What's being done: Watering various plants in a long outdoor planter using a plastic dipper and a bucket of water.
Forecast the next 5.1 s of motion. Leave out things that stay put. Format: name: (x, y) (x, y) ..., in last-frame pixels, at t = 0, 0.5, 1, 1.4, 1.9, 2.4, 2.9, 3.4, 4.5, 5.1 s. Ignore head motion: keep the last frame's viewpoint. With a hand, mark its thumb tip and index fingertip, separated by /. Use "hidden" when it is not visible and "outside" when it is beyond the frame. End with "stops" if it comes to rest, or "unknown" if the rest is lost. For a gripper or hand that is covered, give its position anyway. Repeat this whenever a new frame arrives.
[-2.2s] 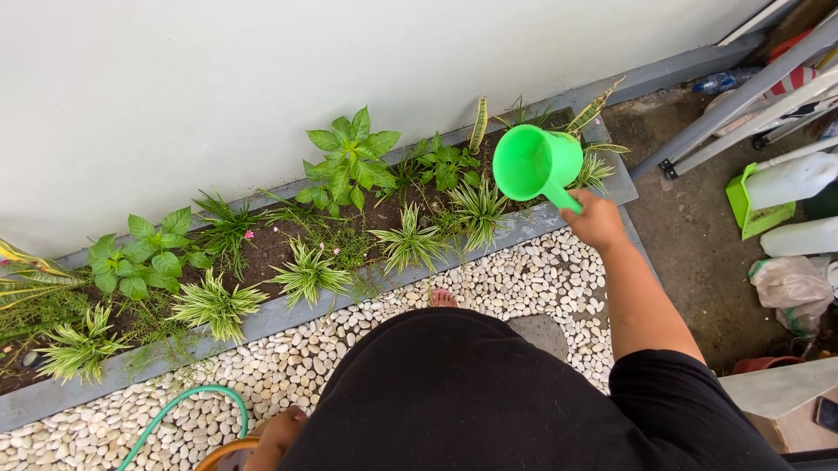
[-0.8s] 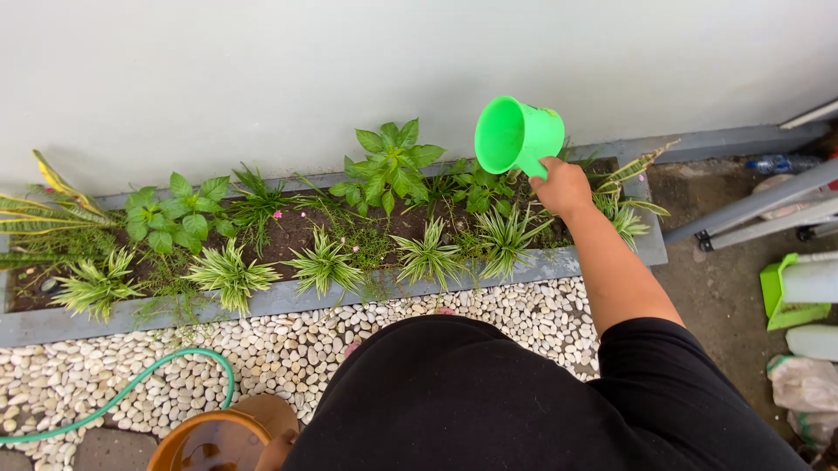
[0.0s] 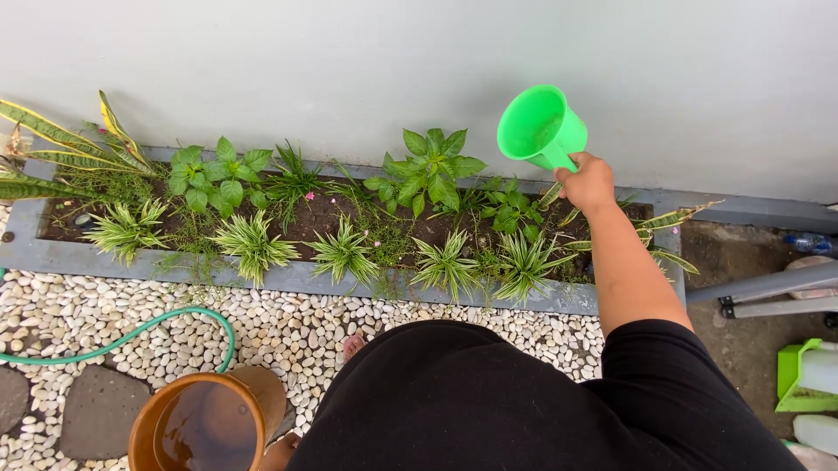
green plastic dipper: (542, 130) (524, 123) (525, 125) (521, 184) (524, 228) (523, 234) (476, 236) (430, 224) (357, 205) (360, 167)
left hand: (304, 446)/(303, 449) (300, 452)/(298, 453) (298, 450)/(296, 450) (278, 427)/(278, 432) (246, 405)/(245, 408) (233, 403)/(233, 406) (217, 411)/(218, 411) (232, 443)/(233, 444) outside outside
right hand: (559, 172)/(571, 160) (535, 164)/(547, 145) (548, 170)/(564, 155) (539, 228)/(553, 210) (533, 276)/(548, 258) (532, 285)/(551, 270) (490, 293)/(505, 273) (453, 276)/(465, 254) (390, 245)/(401, 221) (382, 210)/(398, 188)

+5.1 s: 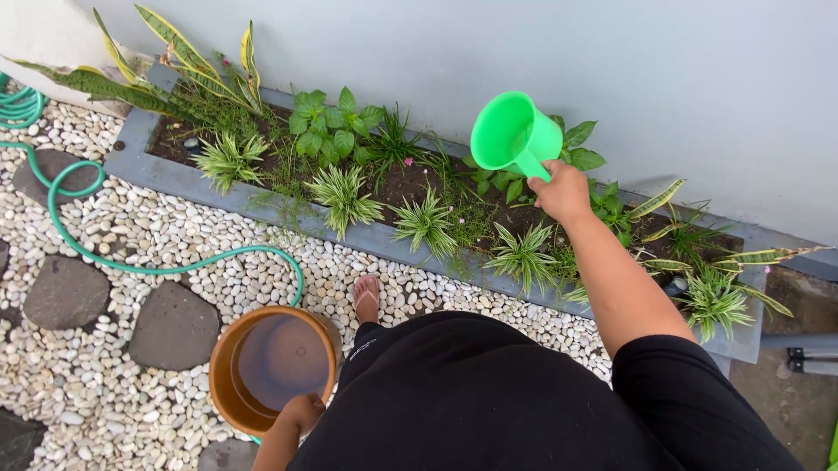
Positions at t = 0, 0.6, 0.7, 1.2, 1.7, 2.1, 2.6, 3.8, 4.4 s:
green plastic dipper: (516, 135) (528, 114) (528, 113) (517, 102) (451, 81) (427, 60) (382, 71) (333, 81) (327, 73)
left hand: (321, 407)/(320, 413) (256, 338)/(252, 343) (251, 339)/(249, 345) (246, 313)/(244, 320) (222, 321)/(222, 327) (226, 337)/(227, 344) stops
right hand: (531, 180)/(546, 163) (523, 154)/(540, 143) (522, 152)/(540, 141) (518, 140)/(540, 135) (453, 123)/(473, 110) (432, 105)/(448, 89) (408, 114)/(418, 102) (369, 128)/(372, 107) (362, 117)/(367, 100)

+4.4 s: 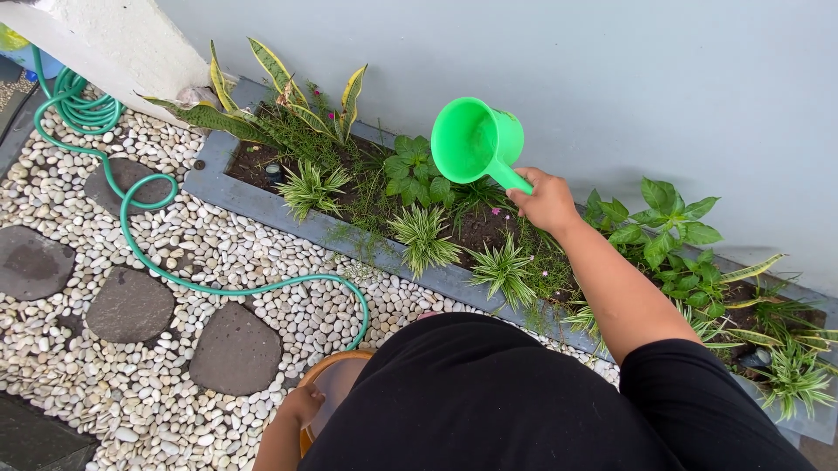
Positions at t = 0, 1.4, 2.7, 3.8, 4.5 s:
green plastic dipper: (477, 143) (504, 109) (425, 78) (402, 76) (376, 121)
left hand: (322, 393)/(320, 396) (338, 397)/(337, 397) (260, 337)/(264, 342) (239, 315)/(240, 320) (239, 327)/(242, 332)
right hand: (510, 191)/(512, 172) (531, 157)/(544, 141) (444, 124)/(453, 101) (422, 129)/(431, 107) (411, 159)/(413, 141)

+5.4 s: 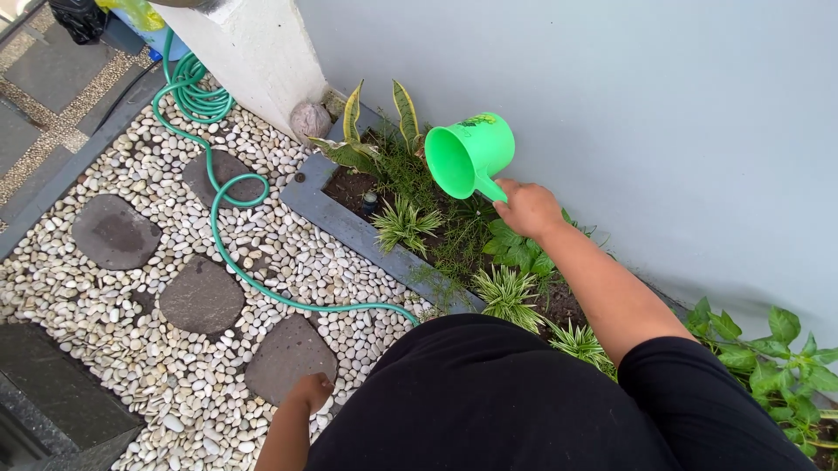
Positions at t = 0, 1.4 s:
green plastic dipper: (469, 156) (481, 95)
left hand: (330, 385)/(330, 386) (325, 403)/(323, 407)
right hand: (498, 203)/(498, 181) (500, 139)/(513, 122)

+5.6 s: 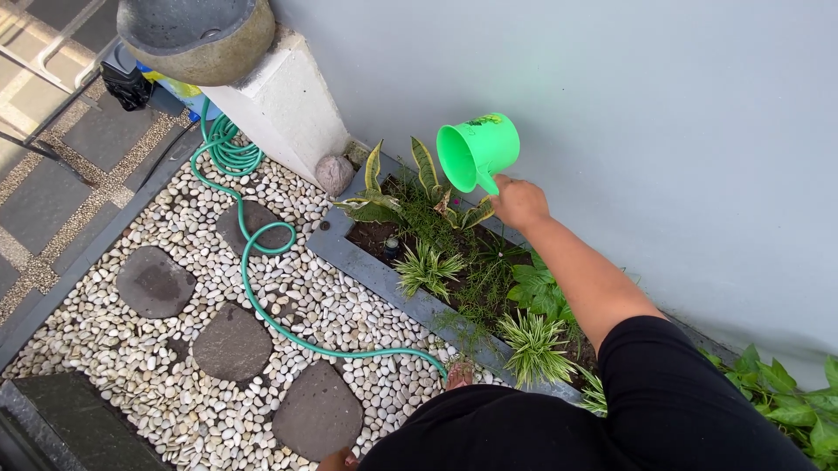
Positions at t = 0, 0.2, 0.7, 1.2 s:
green plastic dipper: (477, 152) (484, 152) (473, 176) (446, 175)
left hand: (361, 460)/(357, 463) (372, 392)/(368, 408) (497, 237)/(501, 239) (439, 233)/(442, 227)
right hand: (492, 198)/(496, 178) (498, 192)/(508, 176) (501, 236)/(492, 224) (510, 290)/(502, 274)

